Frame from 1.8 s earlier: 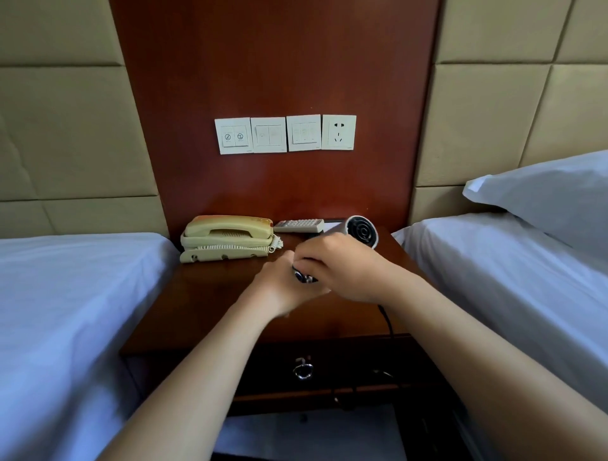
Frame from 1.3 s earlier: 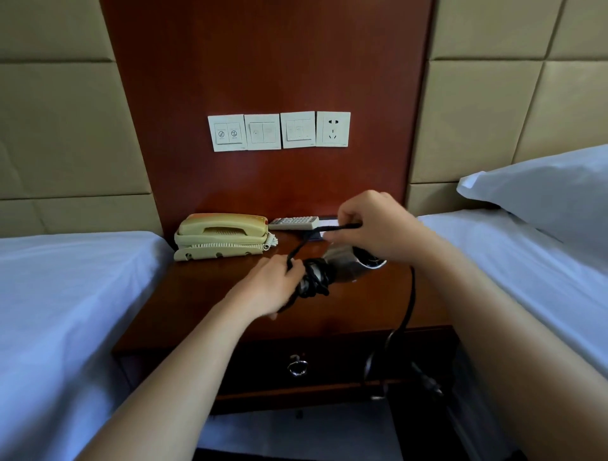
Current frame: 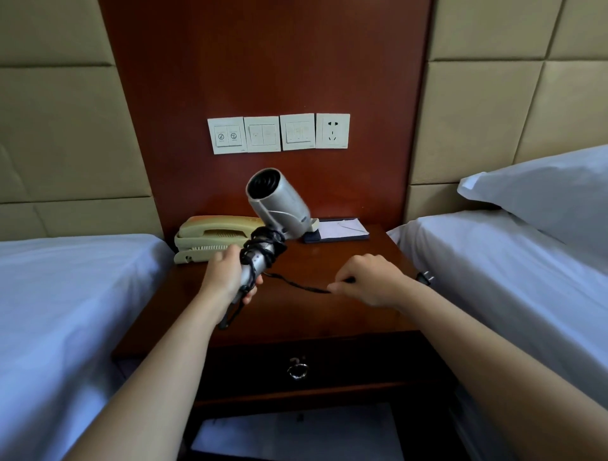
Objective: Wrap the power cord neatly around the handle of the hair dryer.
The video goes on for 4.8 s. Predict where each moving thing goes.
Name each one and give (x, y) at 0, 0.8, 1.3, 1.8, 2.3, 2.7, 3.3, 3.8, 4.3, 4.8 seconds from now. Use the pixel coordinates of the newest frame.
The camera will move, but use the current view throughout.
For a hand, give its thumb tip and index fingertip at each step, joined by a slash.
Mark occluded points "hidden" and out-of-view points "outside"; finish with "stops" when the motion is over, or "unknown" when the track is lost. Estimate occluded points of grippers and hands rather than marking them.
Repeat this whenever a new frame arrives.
silver hair dryer with black cord: (270, 233) (320, 275) (347, 303) (356, 300) (307, 245) (298, 265) (303, 283) (309, 289) (344, 311) (347, 303)
left hand: (237, 249)/(256, 269) (307, 243)/(299, 281) (315, 277)/(317, 264) (305, 270)/(322, 254) (273, 243)/(286, 267) (269, 241)/(276, 278) (310, 261)/(305, 296) (302, 315)/(300, 292) (326, 313)/(314, 317) (312, 280)/(301, 306)
right hand: (324, 284)/(341, 296) (288, 226)/(295, 234) (324, 252)/(357, 252) (379, 277)/(386, 281) (334, 299)/(356, 317) (317, 292)/(306, 290) (311, 285)/(309, 277) (310, 284)/(320, 292) (293, 268)/(301, 275) (330, 251)/(343, 253)

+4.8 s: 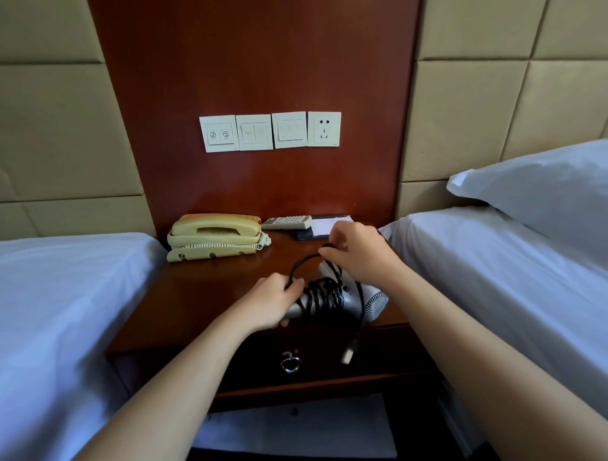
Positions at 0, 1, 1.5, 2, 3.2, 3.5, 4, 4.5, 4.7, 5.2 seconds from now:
silver hair dryer with black cord: (337, 297) (317, 265) (265, 229) (297, 242) (272, 223) (258, 243) (289, 270) (325, 298) (330, 297) (334, 299)
left hand: (303, 275)/(293, 301) (270, 262)/(280, 282) (232, 250)/(250, 248) (252, 248)/(262, 246) (254, 246)/(266, 260) (230, 262)/(251, 274) (265, 258)/(269, 286) (317, 291)/(297, 288) (307, 280)/(290, 298) (294, 283)/(273, 303)
right hand: (320, 247)/(333, 248) (382, 246)/(391, 267) (333, 291)/(360, 310) (313, 247)/(303, 262) (341, 255)/(339, 269) (290, 274)/(290, 270) (281, 268)/(286, 279) (291, 276)/(310, 274) (301, 278)/(332, 275) (353, 240)/(370, 260)

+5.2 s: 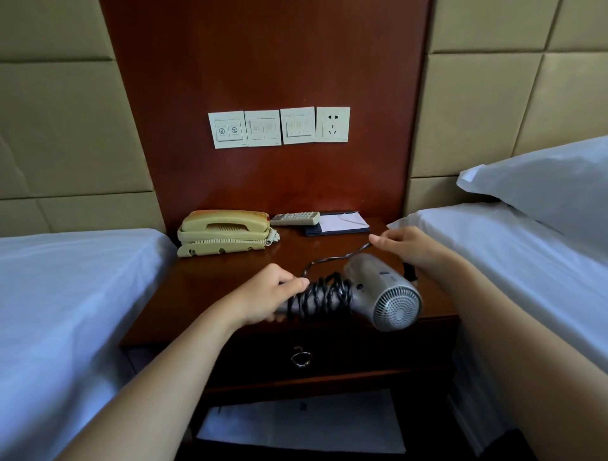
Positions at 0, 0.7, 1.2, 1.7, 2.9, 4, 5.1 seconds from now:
silver hair dryer with black cord: (346, 295) (296, 238) (304, 255) (316, 265) (313, 277) (311, 281) (316, 282)
left hand: (306, 278)/(285, 298) (266, 244)/(269, 271) (290, 257)/(274, 263) (309, 276)/(295, 267) (300, 264)/(296, 277) (290, 276)/(300, 286) (306, 264)/(312, 274)
right hand: (365, 236)/(381, 256) (331, 284)/(355, 300) (314, 280)/(312, 278) (321, 258)/(332, 249) (315, 265)/(318, 264) (308, 270)/(308, 265) (316, 272)/(313, 271)

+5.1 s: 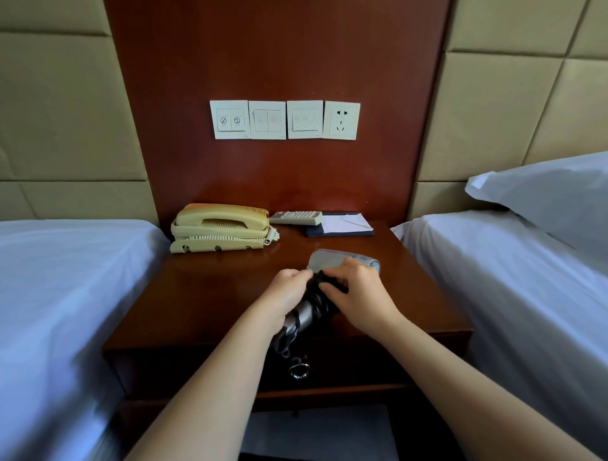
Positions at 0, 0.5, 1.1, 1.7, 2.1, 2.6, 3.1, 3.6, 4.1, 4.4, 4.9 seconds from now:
silver hair dryer with black cord: (319, 289) (321, 294) (331, 294) (339, 308) (328, 293) (330, 293) (333, 293) (365, 284) (380, 266) (383, 268) (386, 270)
left hand: (309, 268)/(315, 279) (306, 273)/(306, 287) (311, 276)/(317, 289) (319, 281)/(327, 293) (303, 275)/(307, 289) (318, 283)/(316, 287) (327, 280)/(326, 290) (364, 291)/(369, 277) (380, 269)/(372, 250) (378, 279)/(372, 268) (368, 385)/(361, 368)
right hand: (321, 278)/(316, 276) (316, 279)/(319, 285) (328, 280)/(336, 284) (333, 276)/(327, 270) (321, 284)/(310, 272) (333, 281)/(322, 274) (335, 280)/(327, 264) (366, 281)/(364, 258) (382, 260)/(379, 244) (392, 268)/(389, 247) (401, 365)/(389, 360)

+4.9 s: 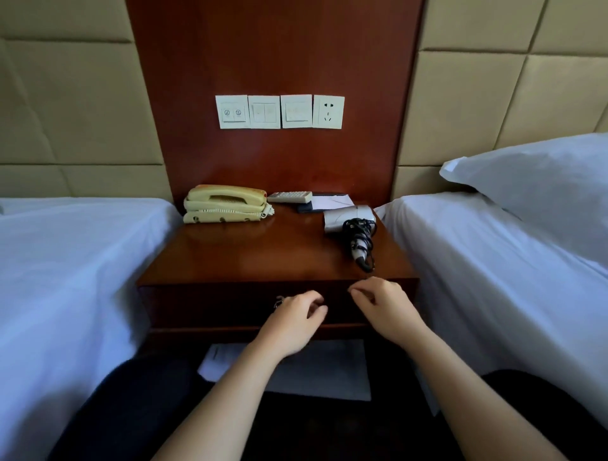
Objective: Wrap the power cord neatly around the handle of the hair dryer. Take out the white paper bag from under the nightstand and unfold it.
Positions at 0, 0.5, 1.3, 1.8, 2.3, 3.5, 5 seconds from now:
white paper bag with gold print: (302, 371) (302, 371) (302, 371) (286, 359) (286, 359) (244, 357) (165, 102)
left hand: (327, 304)/(326, 297) (282, 401)/(287, 414) (284, 414)/(289, 425) (285, 415)/(291, 424) (286, 405)/(290, 415) (229, 344)/(234, 341) (122, 68)/(124, 60)
right hand: (351, 290)/(345, 290) (325, 389)/(325, 405) (329, 394)/(332, 406) (337, 389)/(336, 399) (338, 391)/(341, 393) (325, 334)/(322, 339) (232, 91)/(238, 90)

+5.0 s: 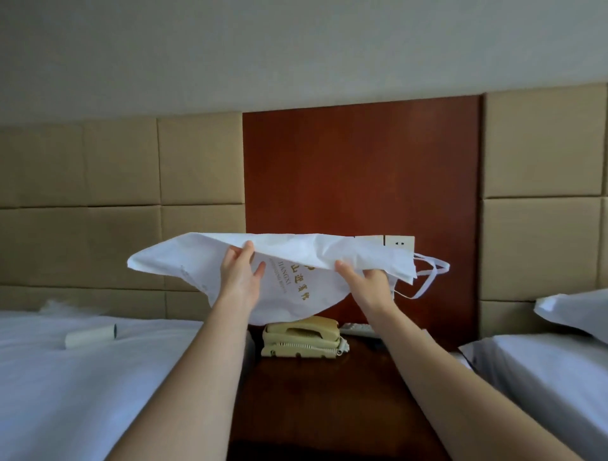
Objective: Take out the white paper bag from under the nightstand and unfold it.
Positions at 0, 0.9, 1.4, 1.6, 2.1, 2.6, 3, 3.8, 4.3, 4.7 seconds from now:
white paper bag with gold print: (280, 269) (269, 363) (263, 371) (262, 361) (278, 287) (274, 339) (272, 348) (265, 364) (266, 373) (259, 379)
left hand: (252, 244)/(255, 239) (237, 407)/(240, 397) (227, 395)/(178, 414) (224, 385)/(171, 384) (233, 279)/(195, 265) (230, 357)/(203, 357) (284, 383)/(247, 364) (355, 369)/(359, 390) (328, 403)/(337, 397) (325, 401)/(326, 396)
right hand: (337, 261)/(339, 257) (376, 395)/(372, 389) (379, 417)/(375, 415) (373, 396)/(368, 388) (380, 294)/(376, 287) (361, 370)/(360, 356) (361, 392)/(357, 379) (349, 409)/(332, 390) (385, 413)/(408, 434) (382, 395)/(385, 400)

